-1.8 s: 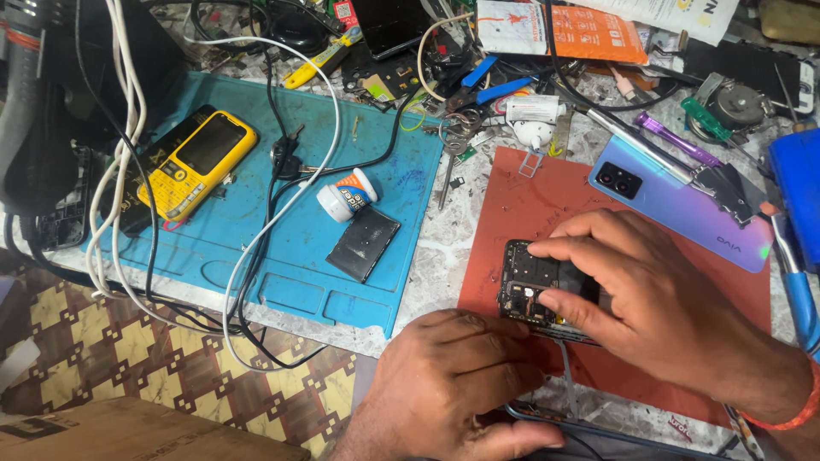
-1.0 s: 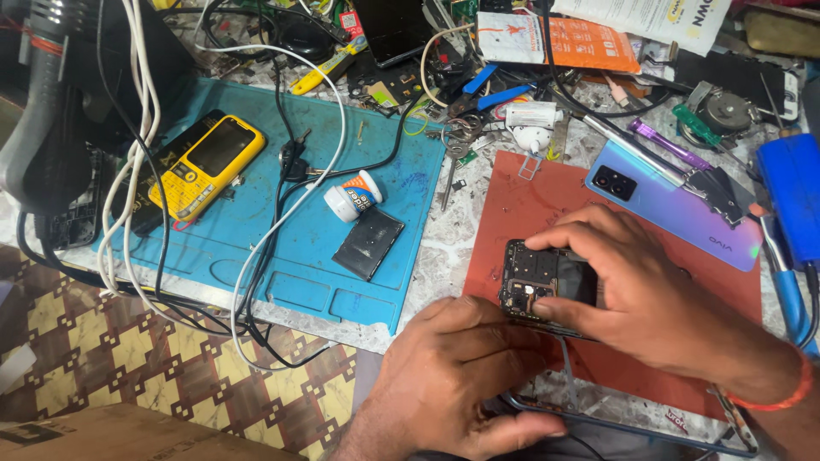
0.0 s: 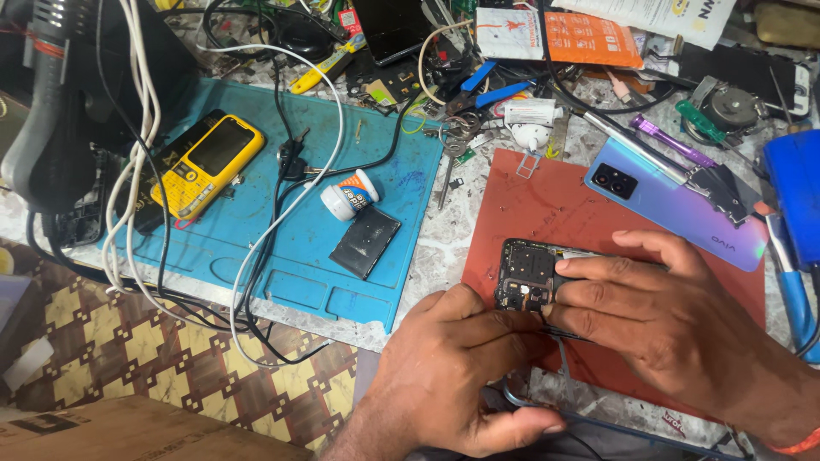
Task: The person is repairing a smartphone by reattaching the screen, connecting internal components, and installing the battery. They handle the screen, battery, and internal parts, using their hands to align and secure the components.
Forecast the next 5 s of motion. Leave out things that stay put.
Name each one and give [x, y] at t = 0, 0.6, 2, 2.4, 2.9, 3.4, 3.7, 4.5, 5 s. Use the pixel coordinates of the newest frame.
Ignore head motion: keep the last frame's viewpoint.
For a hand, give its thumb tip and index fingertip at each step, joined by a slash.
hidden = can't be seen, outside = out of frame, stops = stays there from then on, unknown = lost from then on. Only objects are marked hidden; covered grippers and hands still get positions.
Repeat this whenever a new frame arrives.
small black speaker cover: [720, 191] [720, 191] [699, 191] [751, 188] outside outside outside [755, 299] [789, 274]
left hand: [555, 428]/[539, 355] [551, 423]/[529, 354] [528, 406]/[508, 347] [529, 405]/[507, 347] [521, 408]/[502, 346] [469, 348]/[485, 341] [471, 359]/[480, 350] stops
right hand: [612, 325]/[559, 318] [605, 289]/[543, 259] [698, 223]/[724, 197] [760, 207]/[774, 190] outside/[796, 288] outside outside [790, 306]/[765, 273] [788, 315]/[748, 297]

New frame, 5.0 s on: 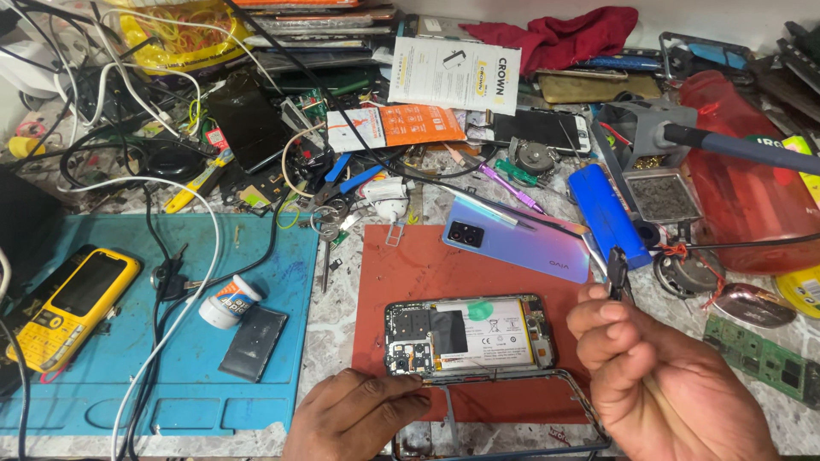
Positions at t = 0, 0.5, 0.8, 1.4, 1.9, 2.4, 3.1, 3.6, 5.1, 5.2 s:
small black speaker cover: [616, 274] [640, 277] [576, 313] [543, 329] [538, 329] stops
left hand: [406, 424]/[412, 409] [441, 458]/[421, 407] outside/[419, 410] outside/[420, 408] outside/[420, 408] outside/[422, 409] outside/[425, 404] outside/[426, 403] outside/[434, 404] outside/[433, 406]
right hand: [632, 306]/[602, 298] [668, 289]/[657, 266] [606, 308]/[592, 304] [551, 321]/[539, 302] [543, 343]/[534, 299] [541, 348]/[529, 296] [568, 330]/[550, 292] [577, 328]/[543, 301] [567, 333]/[526, 313] [561, 332]/[519, 313]

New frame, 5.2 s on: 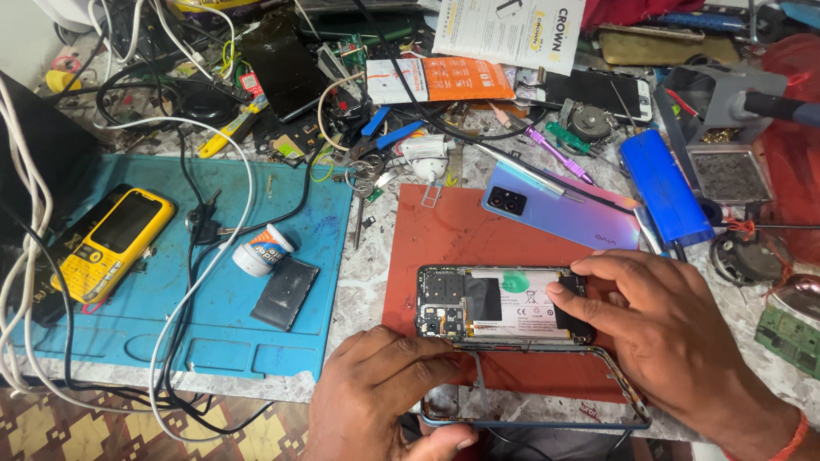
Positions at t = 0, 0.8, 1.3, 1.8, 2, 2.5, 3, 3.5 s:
opened smartphone with exposed battery: [505, 305] [505, 305] [505, 305] [506, 302] [504, 301] [504, 286] [498, 240] [477, 231]
blue-grey phone housing frame: [533, 387] [530, 354] [509, 306] [506, 303] [504, 302] [503, 287] [497, 239] [476, 230]
small black speaker cover: [574, 307] [574, 307] [574, 307] [573, 310] [570, 309] [573, 296] [561, 273] [536, 271]
left hand: [473, 437]/[456, 372] [468, 396]/[443, 330] [453, 351]/[413, 269] [451, 343]/[422, 289] [452, 342]/[421, 286] [424, 303]/[391, 242] [492, 265]/[498, 234] [463, 256]/[472, 220]
right hand: [592, 311]/[549, 289] [606, 362]/[594, 325] [565, 279]/[564, 260] [531, 357]/[529, 249] [534, 358]/[530, 253] [530, 336]/[530, 246] [521, 291]/[527, 208] [574, 237]/[557, 253]

